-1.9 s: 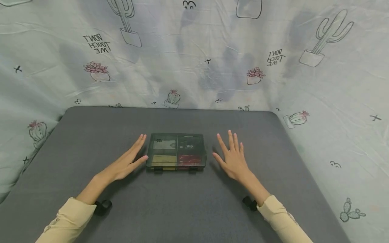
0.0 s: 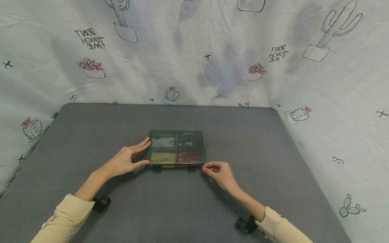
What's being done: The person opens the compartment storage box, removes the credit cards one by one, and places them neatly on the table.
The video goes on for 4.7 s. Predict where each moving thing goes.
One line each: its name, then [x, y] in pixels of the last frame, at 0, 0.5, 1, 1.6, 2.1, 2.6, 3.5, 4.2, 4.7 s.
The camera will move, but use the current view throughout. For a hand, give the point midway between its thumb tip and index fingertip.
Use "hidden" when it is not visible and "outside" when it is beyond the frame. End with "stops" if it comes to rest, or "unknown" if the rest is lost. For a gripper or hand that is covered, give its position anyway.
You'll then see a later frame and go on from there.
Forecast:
right hand: [200, 170] [191, 172] [190, 169] [189, 168] [187, 172] [188, 181] [158, 171] [152, 169] [156, 175]

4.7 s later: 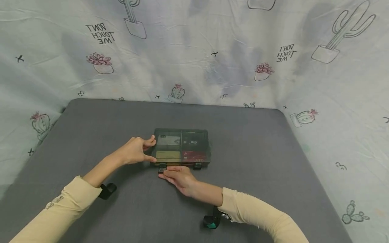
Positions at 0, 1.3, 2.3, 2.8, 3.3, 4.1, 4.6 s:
right hand: [162, 171] [206, 160] [212, 136] [211, 112] [208, 100] [203, 106] [202, 111]

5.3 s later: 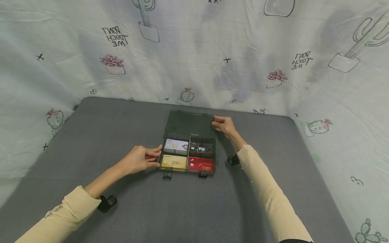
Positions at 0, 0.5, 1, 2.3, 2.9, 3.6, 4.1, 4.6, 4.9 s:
right hand: [211, 120] [212, 120] [215, 128] [215, 161] [212, 162] [209, 167] [205, 165] stops

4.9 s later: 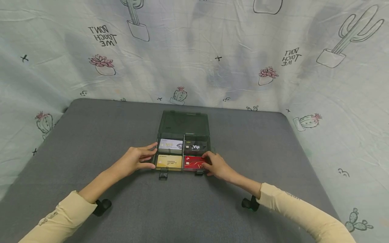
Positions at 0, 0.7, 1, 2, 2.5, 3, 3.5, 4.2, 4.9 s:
red VIP card: [196, 163] [196, 162] [196, 163] [196, 163] [197, 162] [204, 163] [207, 163] [208, 163] [215, 160]
right hand: [200, 163] [200, 162] [201, 162] [203, 163] [201, 158] [208, 158] [212, 160] [211, 166] [218, 161]

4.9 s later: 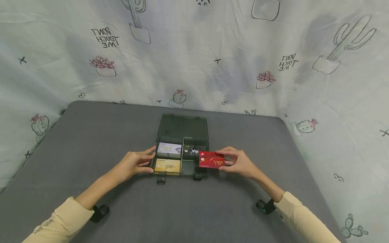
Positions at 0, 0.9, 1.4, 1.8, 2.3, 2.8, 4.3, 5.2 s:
red VIP card: [211, 160] [224, 147] [226, 142] [227, 138] [227, 135] [227, 131] [224, 129] [220, 126]
right hand: [215, 162] [228, 149] [231, 144] [232, 140] [233, 136] [232, 132] [227, 130] [224, 127]

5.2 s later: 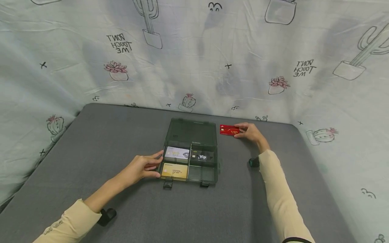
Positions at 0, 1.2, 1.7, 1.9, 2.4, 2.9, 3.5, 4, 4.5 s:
right hand: [234, 131] [233, 130] [239, 129] [242, 130] [240, 137] [230, 152] [218, 164] [210, 159] [207, 156]

